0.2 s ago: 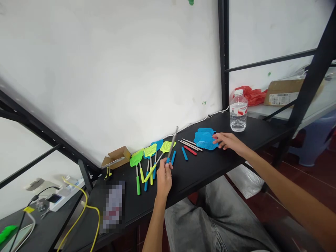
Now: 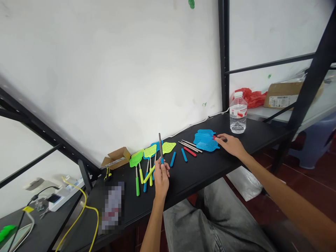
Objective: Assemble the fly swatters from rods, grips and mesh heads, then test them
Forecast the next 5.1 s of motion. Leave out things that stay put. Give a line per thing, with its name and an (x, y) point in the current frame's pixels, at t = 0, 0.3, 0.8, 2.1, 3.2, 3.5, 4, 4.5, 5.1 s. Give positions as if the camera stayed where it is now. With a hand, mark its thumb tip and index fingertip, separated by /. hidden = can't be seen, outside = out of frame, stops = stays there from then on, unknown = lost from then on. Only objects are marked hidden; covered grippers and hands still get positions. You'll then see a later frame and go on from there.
blue grip: (162, 162) (163, 162) (164, 162) (178, 167) (159, 171) (155, 172) stops
blue grip: (173, 159) (173, 159) (173, 159) (173, 159) (173, 159) (173, 159) (171, 166) (173, 161) (181, 166)
metal rod: (161, 146) (162, 146) (163, 146) (188, 155) (157, 157) stops
metal rod: (191, 146) (191, 146) (191, 146) (191, 146) (191, 146) (191, 146) (194, 148) (200, 130) (201, 150)
blue mesh swatter head: (208, 145) (207, 144) (221, 126) (208, 134) (159, 146) stops
left hand: (163, 163)/(166, 161) (163, 164)/(166, 161) (166, 164)/(168, 162) (177, 169)/(180, 166) (159, 172)/(160, 164) (176, 169)/(178, 162) (173, 168)/(173, 164) (172, 167)/(172, 158) (178, 170)/(182, 165)
right hand: (216, 139)/(217, 138) (211, 146)/(214, 139) (217, 131)/(216, 133) (202, 143)/(196, 142) (197, 151)/(196, 153) (208, 145)/(206, 141) (203, 153)/(206, 154) (206, 140)/(205, 144) (188, 160)/(187, 162)

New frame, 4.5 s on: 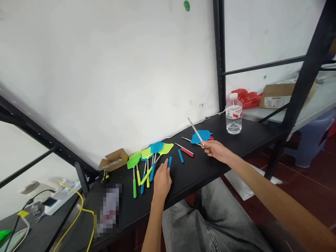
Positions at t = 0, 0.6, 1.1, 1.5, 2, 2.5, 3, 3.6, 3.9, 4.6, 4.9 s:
blue grip: (170, 163) (178, 168) (177, 169) (174, 167) (172, 168) hidden hidden hidden hidden hidden hidden
metal rod: (196, 132) (197, 152) (196, 156) (191, 154) (186, 155) (153, 163) (151, 165) (152, 164) (151, 166) (146, 170) (146, 169)
blue mesh swatter head: (200, 138) (200, 138) (200, 138) (200, 138) (200, 138) (199, 138) (200, 135) (188, 130) (150, 136) (144, 140) (148, 137)
left hand: (169, 168)/(169, 159) (175, 172)/(179, 166) (174, 172)/(179, 168) (167, 170)/(172, 166) (173, 171)/(175, 168) (162, 167)/(164, 168) (158, 167)/(162, 167) (161, 168)/(166, 171) (160, 168)/(166, 171) (158, 170)/(164, 175) (158, 170)/(164, 175)
right hand: (202, 141)/(201, 145) (185, 162)/(184, 163) (183, 171)/(181, 165) (195, 154)/(195, 155) (191, 151)/(187, 154) (205, 147)/(205, 146) (204, 147)/(203, 143) (198, 144)/(195, 135) (169, 154)/(165, 144) (156, 159)/(150, 151) (155, 158)/(151, 154)

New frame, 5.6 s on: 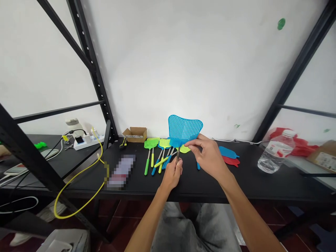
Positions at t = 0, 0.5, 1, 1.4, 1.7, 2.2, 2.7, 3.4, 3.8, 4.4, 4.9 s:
blue grip: hidden hidden hidden (176, 164) hidden hidden hidden (168, 168) stops
blue grip: (198, 167) (198, 167) (198, 167) (198, 167) (198, 167) (198, 167) (199, 159) (192, 150) (194, 150) (197, 151) (191, 149)
metal rod: (178, 155) (179, 154) (179, 155) (181, 154) (172, 148) (177, 154) (183, 159) (178, 159) stops
metal rod: (205, 155) (205, 155) (205, 155) (205, 155) (205, 155) (205, 155) (197, 153) (193, 143) (207, 135) (208, 142) (198, 136)
red grip: (208, 162) (208, 162) (208, 162) (208, 162) (208, 162) (208, 162) (202, 158) (197, 149) (208, 141) (211, 143) (202, 147)
blue mesh swatter head: (184, 130) (185, 130) (184, 132) (193, 132) (176, 129) (189, 147) stops
left hand: (181, 161)/(183, 167) (181, 161)/(183, 167) (181, 161)/(184, 164) (181, 163)/(181, 159) (172, 163)/(176, 153) (175, 163)/(179, 159) (183, 168)/(186, 169) (195, 150)/(193, 147) (193, 151)/(196, 144) (200, 151)/(201, 149) (195, 146)/(195, 148)
right hand: (191, 145)/(185, 147) (191, 134)/(191, 119) (188, 134)/(186, 125) (195, 138)/(202, 124) (192, 159)/(197, 145) (218, 157)/(216, 157) (201, 164)/(203, 164) (195, 152)/(195, 157) (203, 145)/(199, 146) (203, 145)/(199, 145) (201, 148)/(199, 149)

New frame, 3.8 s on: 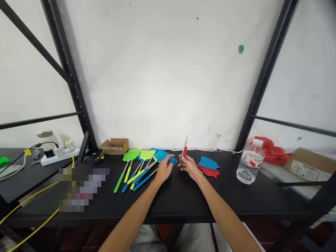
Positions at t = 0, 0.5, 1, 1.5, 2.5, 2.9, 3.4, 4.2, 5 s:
metal rod: (185, 146) (186, 153) (176, 147) (171, 142) (181, 149) (189, 157) (189, 156) (182, 158) (159, 157)
red grip: (185, 152) (187, 154) (178, 158) (182, 170) (182, 170) (182, 170) (182, 170) (182, 170) (178, 170)
blue mesh swatter head: (208, 163) (208, 163) (208, 163) (207, 158) (210, 145) (208, 147) (209, 146) (200, 147) (168, 152)
left hand: (171, 163)/(175, 155) (177, 163)/(179, 161) (171, 157)/(173, 159) (169, 156)/(170, 156) (175, 159)/(174, 158) (179, 164)/(179, 164) (179, 164)/(178, 164) (177, 164)/(177, 164) (154, 164)/(156, 158)
right hand: (181, 156)/(178, 157) (180, 157)/(178, 156) (179, 160)/(177, 161) (200, 156)/(205, 153) (209, 151)/(211, 153) (207, 149)/(207, 152) (207, 149)/(208, 151) (197, 152)/(199, 161) (180, 172)/(182, 167)

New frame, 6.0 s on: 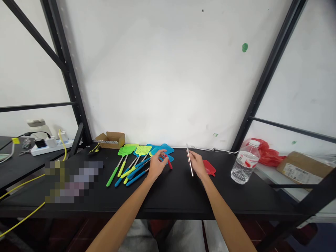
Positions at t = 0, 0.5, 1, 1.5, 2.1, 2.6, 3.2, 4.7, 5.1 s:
metal rod: (190, 160) (187, 151) (186, 153) (182, 156) (177, 154) (179, 156) (179, 154) (175, 160) (159, 152)
red grip: (170, 163) (169, 159) (170, 163) (170, 165) (168, 162) (168, 164) hidden hidden (138, 166)
red mesh swatter head: (208, 167) (208, 167) (208, 167) (208, 167) (197, 163) (196, 156) (194, 148) (189, 154) (168, 147)
left hand: (168, 157)/(168, 152) (172, 160)/(174, 153) (176, 163)/(177, 163) (176, 165)/(177, 159) (173, 161)/(174, 159) (174, 162)/(175, 160) (173, 162)/(175, 160) (168, 164)/(171, 163) (154, 160)/(157, 154)
right hand: (189, 154)/(186, 152) (194, 150)/(196, 150) (191, 152)/(193, 150) (183, 158)/(183, 155) (193, 163)/(201, 157) unknown

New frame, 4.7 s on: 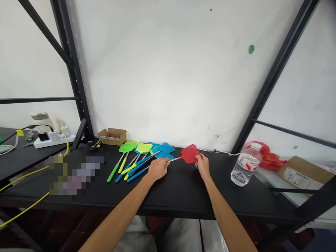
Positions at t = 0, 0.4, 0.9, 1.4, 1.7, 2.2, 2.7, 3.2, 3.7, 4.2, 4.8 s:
blue grip: (144, 160) (144, 160) (144, 160) (144, 160) (144, 160) hidden hidden hidden hidden hidden (163, 182)
metal rod: (156, 153) hidden hidden hidden hidden hidden (159, 148) (172, 147) (181, 159) (180, 160) (178, 164)
metal rod: (175, 159) (160, 151) (158, 157) (158, 157) (161, 157) (166, 158) (163, 157) (163, 157) (163, 157) hidden hidden
red grip: hidden (139, 163) (143, 161) (143, 161) (143, 161) (142, 165) (150, 172) stops
blue mesh swatter head: (166, 148) (166, 148) (166, 148) (166, 148) (166, 148) (166, 153) (166, 138) (186, 134) (198, 150) (195, 150) (194, 148)
red mesh swatter head: (190, 154) (169, 146) (172, 154) (172, 154) (172, 154) (178, 156) (174, 150) (180, 158) stops
left hand: (168, 163)/(171, 161) (154, 158)/(158, 153) (167, 166)/(172, 165) (167, 166)/(171, 165) (164, 161)/(168, 160) (158, 160)/(162, 159) (158, 159)/(159, 153) (165, 155)/(172, 150) (178, 164)/(181, 160) (179, 162)/(178, 169) (180, 162)/(180, 169)
right hand: (196, 155)/(196, 159) (189, 157)/(188, 154) (187, 160)/(185, 161) (187, 161)/(185, 162) (187, 161)/(185, 162) (187, 161)/(185, 162) (187, 161)/(185, 162) (186, 158)/(183, 159) (182, 155)/(179, 161) (184, 154)/(180, 161) (186, 153)/(181, 158)

